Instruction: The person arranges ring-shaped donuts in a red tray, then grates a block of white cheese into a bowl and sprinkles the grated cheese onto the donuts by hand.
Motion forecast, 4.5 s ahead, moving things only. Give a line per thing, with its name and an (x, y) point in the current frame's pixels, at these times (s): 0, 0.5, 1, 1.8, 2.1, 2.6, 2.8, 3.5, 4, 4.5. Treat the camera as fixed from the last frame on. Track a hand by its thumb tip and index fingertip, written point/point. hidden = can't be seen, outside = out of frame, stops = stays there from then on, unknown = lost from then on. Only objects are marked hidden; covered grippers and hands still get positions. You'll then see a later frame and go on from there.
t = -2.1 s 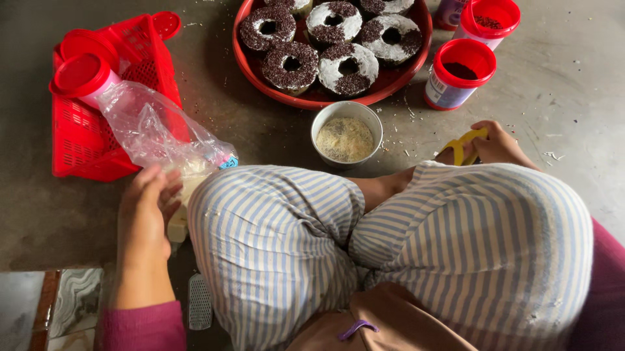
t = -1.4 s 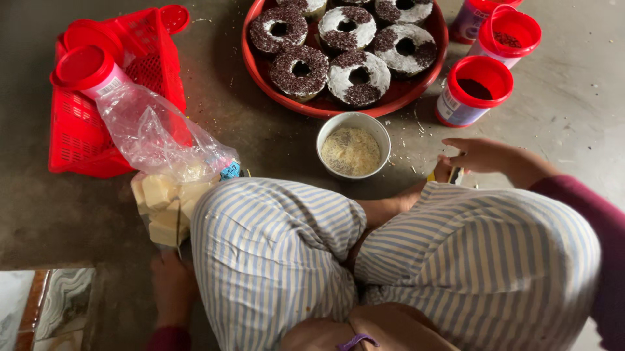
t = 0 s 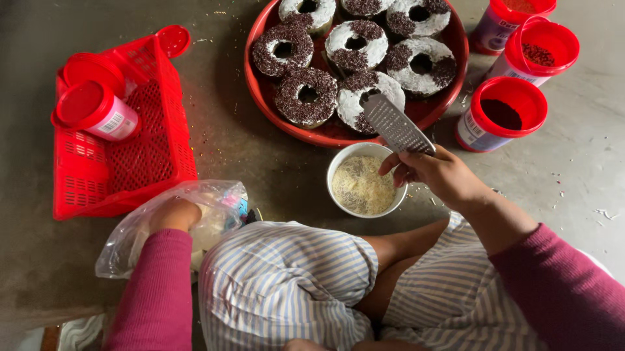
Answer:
small metal hand grater: (397, 127) (392, 139) (396, 139) (382, 141) (377, 160) (361, 153) (368, 163) (365, 185) (384, 190) (386, 192)
block of white cheese: hidden hidden (177, 216) (337, 268) (380, 180) (374, 186) (382, 190) (375, 188) (383, 175) (392, 154)
clear plastic bag of cheese blocks: (181, 226) (176, 244) (176, 244) (192, 243) stops
left hand: (193, 205)/(186, 198) (190, 203)/(176, 200) (184, 224)/(165, 214) (329, 273)/(341, 255) (371, 189)/(367, 175) (371, 178)/(370, 174) (373, 189)/(371, 174) (365, 204)/(385, 211) (381, 207)/(398, 229) (374, 207)/(394, 238)
right hand: (405, 151)/(383, 144) (402, 158)/(381, 152) (404, 158)/(386, 157) (406, 152)/(383, 154) (393, 170)/(385, 171) (379, 173)/(387, 158) (382, 186)/(378, 174) (378, 185)/(377, 165) (384, 170)/(385, 161) (391, 151)/(392, 142)

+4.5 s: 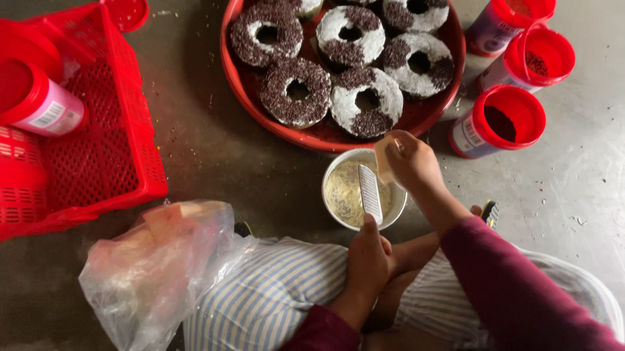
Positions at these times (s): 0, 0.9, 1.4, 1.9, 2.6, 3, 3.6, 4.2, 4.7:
block of white cheese: (386, 160) (376, 142) (377, 192) (370, 151) (380, 176) (378, 149) (379, 185) (387, 153) (373, 172)
left hand: (367, 218)/(385, 250) (378, 222)/(387, 225) (375, 219)/(390, 239) (382, 225)/(388, 230) (383, 219)/(393, 223) (382, 223)/(389, 233) (380, 220)/(392, 241) (368, 215)/(387, 239) (384, 221)/(394, 235)
right hand: (386, 157)/(386, 146) (378, 132)/(376, 125) (378, 188)/(377, 177) (376, 143)/(373, 138) (381, 172)/(379, 164) (381, 140)/(381, 134) (382, 181)/(378, 171) (386, 143)/(382, 135) (373, 166)/(372, 161)

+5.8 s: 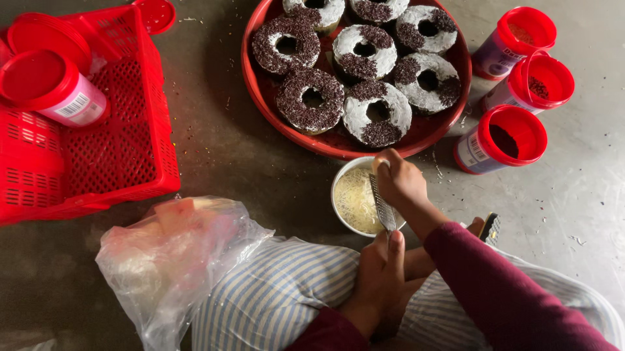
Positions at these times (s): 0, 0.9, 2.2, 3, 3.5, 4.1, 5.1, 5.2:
small metal hand grater: (382, 203) (379, 198) (374, 196) (371, 200) (380, 200) (373, 191) (375, 198) (372, 199)
block of white cheese: (380, 166) (379, 166) (384, 164) (390, 164) (383, 175) (377, 206) (385, 181) (378, 196)
left hand: (395, 234)/(400, 242) (388, 227)/(395, 245) (372, 217)/(386, 246) (365, 221)/(383, 252) (394, 231)/(400, 241) (375, 218)/(394, 242) (370, 217)/(388, 242) (370, 217)/(389, 240)
right hand: (383, 164)/(380, 159) (382, 163)/(383, 159) (385, 163)/(387, 158) (388, 160)/(397, 158) (380, 176)/(388, 170) (379, 202)/(386, 192) (382, 187)/(393, 179) (378, 192)/(383, 186)

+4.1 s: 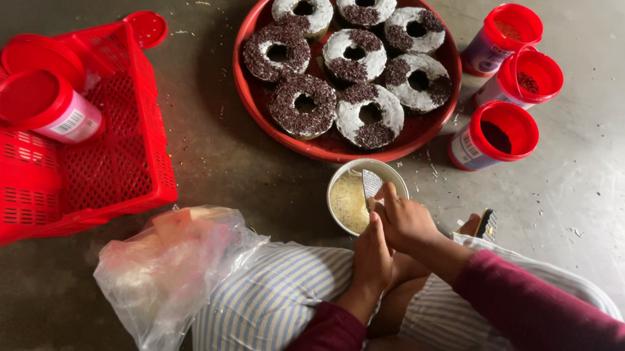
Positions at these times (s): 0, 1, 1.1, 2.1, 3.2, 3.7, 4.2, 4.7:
small metal hand grater: (371, 189) (374, 196) (370, 198) (379, 192) (382, 198) (380, 194) (373, 189) (384, 198)
block of white cheese: (376, 205) (383, 180) (377, 194) (387, 178) (389, 159) (383, 172) (384, 188) (386, 163)
left hand: (374, 217)/(393, 240) (369, 215)/(388, 240) (369, 216)/(389, 238) (387, 223)/(397, 235) (376, 218)/(393, 240) (388, 221)/(398, 229) (373, 213)/(390, 236) (391, 222)/(400, 228)
right hand: (378, 200)/(384, 190) (381, 186)/(391, 177) (377, 191)/(381, 185) (389, 185)/(392, 167) (388, 155)/(393, 148) (386, 175)/(387, 164) (385, 189)/(390, 177) (385, 165)/(392, 157)

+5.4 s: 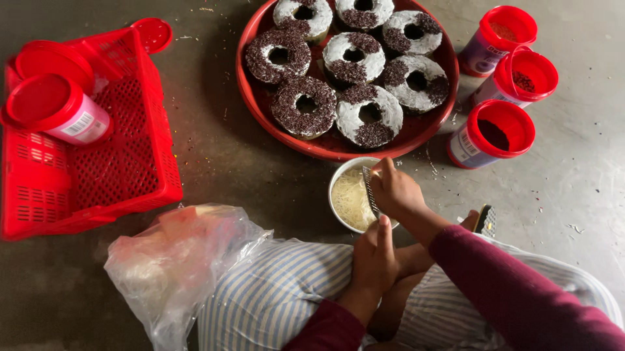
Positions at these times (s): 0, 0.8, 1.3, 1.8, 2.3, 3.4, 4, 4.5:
block of white cheese: (374, 175) (373, 177) (377, 205) (369, 161) (378, 188) (383, 155) (381, 166) (377, 191)
left hand: (383, 218)/(396, 229) (382, 223)/(395, 235) (371, 216)/(392, 232) (375, 224)/(392, 238) (382, 222)/(397, 231) (381, 221)/(395, 231) (387, 224)/(395, 227) (368, 216)/(382, 241)
right hand: (375, 177)/(380, 168) (374, 176)/(379, 169) (375, 201)/(383, 195) (365, 161)/(373, 162) (379, 186)/(386, 183) (385, 153)/(391, 158) (383, 165)/(388, 167) (378, 195)/(380, 186)

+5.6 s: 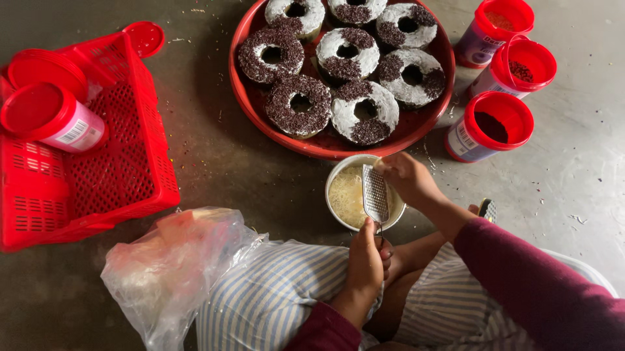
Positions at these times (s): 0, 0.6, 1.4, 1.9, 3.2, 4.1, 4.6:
left hand: (363, 219)/(376, 252) (362, 218)/(378, 254) (356, 214)/(372, 250) (363, 222)/(384, 241) (358, 216)/(375, 244) (360, 218)/(381, 235) (356, 214)/(385, 217)
right hand: (378, 175)/(380, 165) (375, 204)/(371, 186) (375, 217)/(370, 202) (379, 181)/(376, 173) (377, 211)/(368, 203) (372, 202)/(370, 195) (370, 200)/(371, 192)

